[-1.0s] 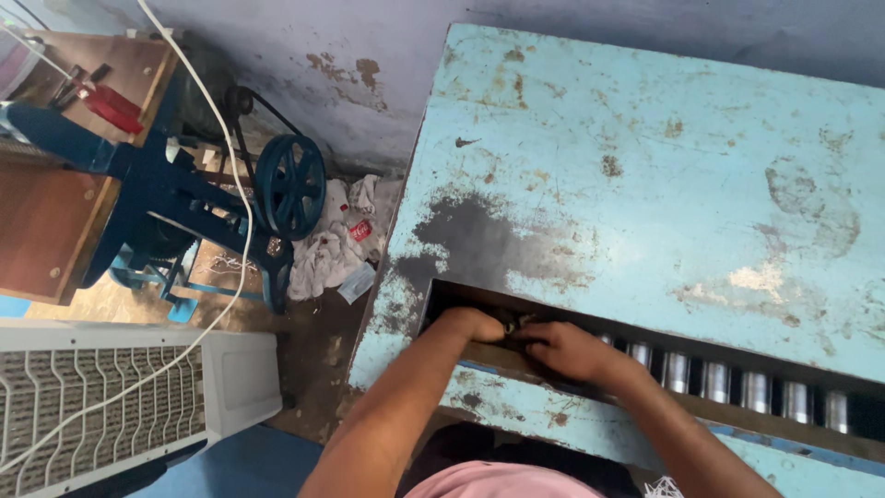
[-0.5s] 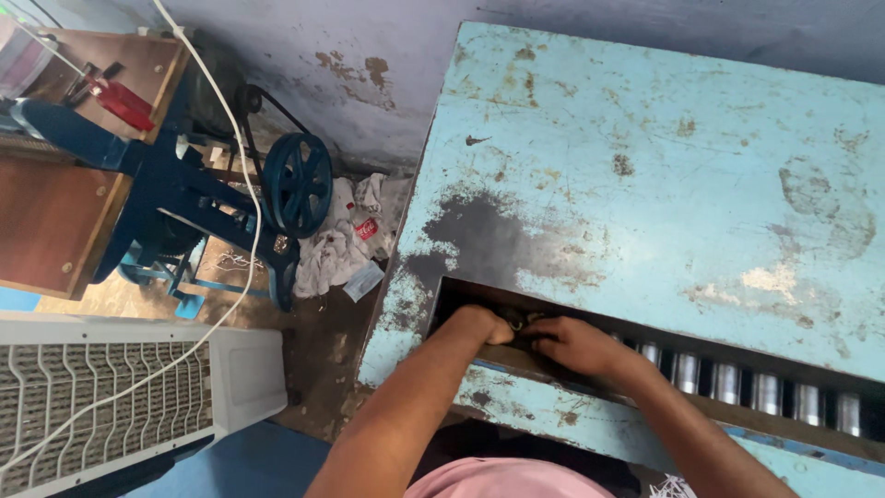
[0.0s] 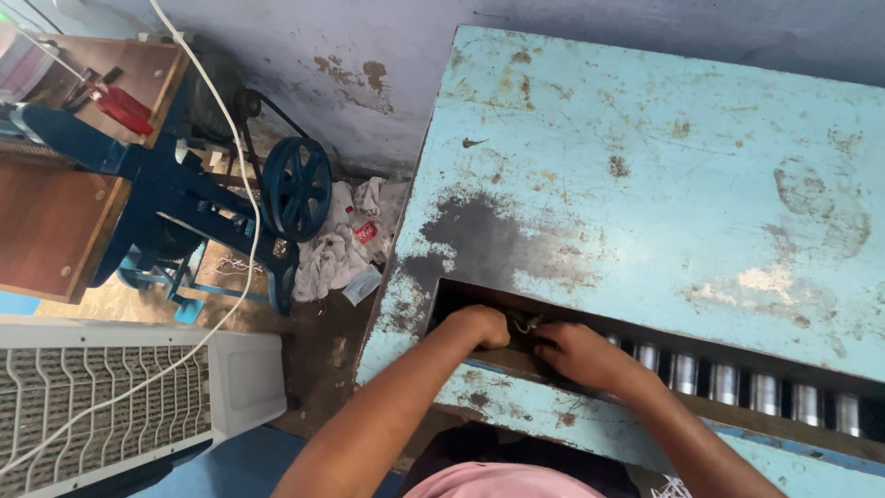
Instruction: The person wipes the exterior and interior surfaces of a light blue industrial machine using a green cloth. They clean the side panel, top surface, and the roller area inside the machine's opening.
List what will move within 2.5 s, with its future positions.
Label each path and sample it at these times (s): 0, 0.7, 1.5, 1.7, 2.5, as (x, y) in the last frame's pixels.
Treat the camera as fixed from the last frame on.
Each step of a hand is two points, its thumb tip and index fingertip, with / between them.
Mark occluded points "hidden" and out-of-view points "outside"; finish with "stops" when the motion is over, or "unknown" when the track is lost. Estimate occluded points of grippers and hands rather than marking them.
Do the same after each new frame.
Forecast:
left hand: (502, 339)/(493, 335) (504, 334)/(503, 330) (493, 334)/(490, 332) (490, 338)/(487, 338) (416, 279)/(434, 274)
right hand: (538, 349)/(533, 339) (511, 337)/(517, 337) (513, 335)/(509, 338) (507, 339)/(509, 336) (465, 324)/(469, 321)

